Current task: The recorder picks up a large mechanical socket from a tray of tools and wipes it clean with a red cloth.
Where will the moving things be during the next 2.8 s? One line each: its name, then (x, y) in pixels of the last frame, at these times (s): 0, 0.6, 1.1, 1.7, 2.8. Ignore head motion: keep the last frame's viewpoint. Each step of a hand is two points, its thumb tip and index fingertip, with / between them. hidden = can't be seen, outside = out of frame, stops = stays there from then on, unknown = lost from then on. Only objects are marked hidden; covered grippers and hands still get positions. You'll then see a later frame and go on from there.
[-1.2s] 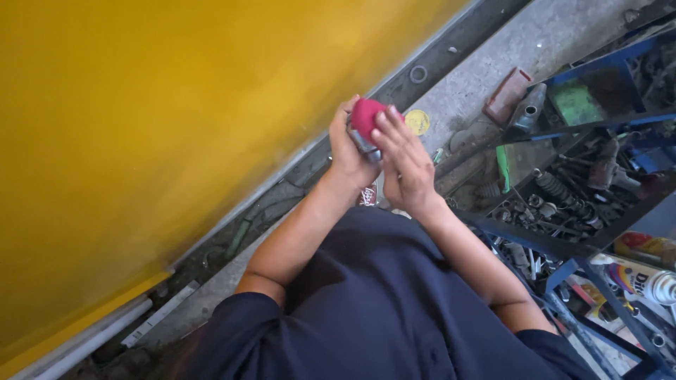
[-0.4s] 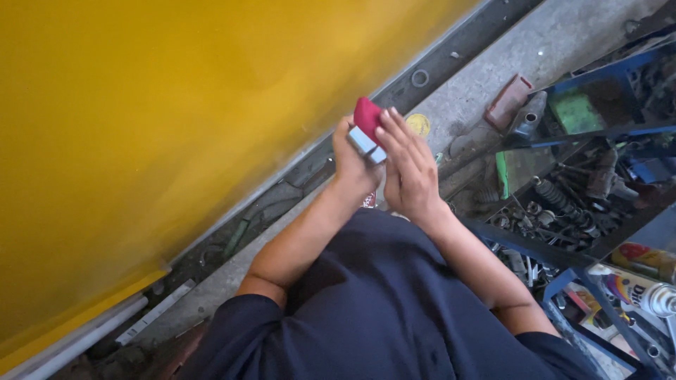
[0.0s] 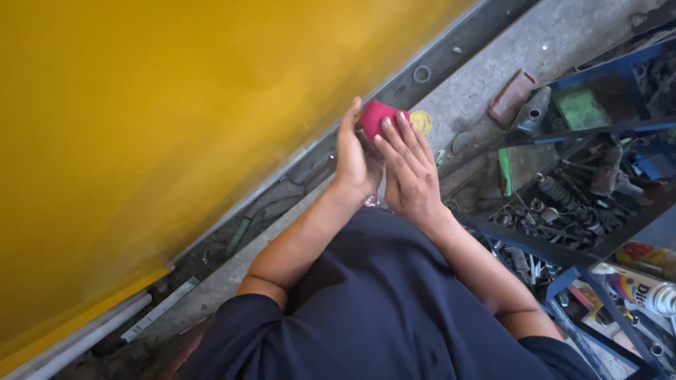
large metal socket: (367, 141) (375, 150) (374, 152) hidden (398, 173)
red cloth: (379, 118) (373, 113) (376, 119) (385, 126) (422, 145)
left hand: (353, 103)/(380, 111) (357, 114)/(381, 111) (358, 117)/(383, 115) (363, 113)/(388, 118) (399, 130)/(418, 140)
right hand: (391, 158)/(380, 134) (395, 149)/(383, 125) (394, 155)/(381, 134) (396, 166)/(388, 143) (427, 174)/(425, 163)

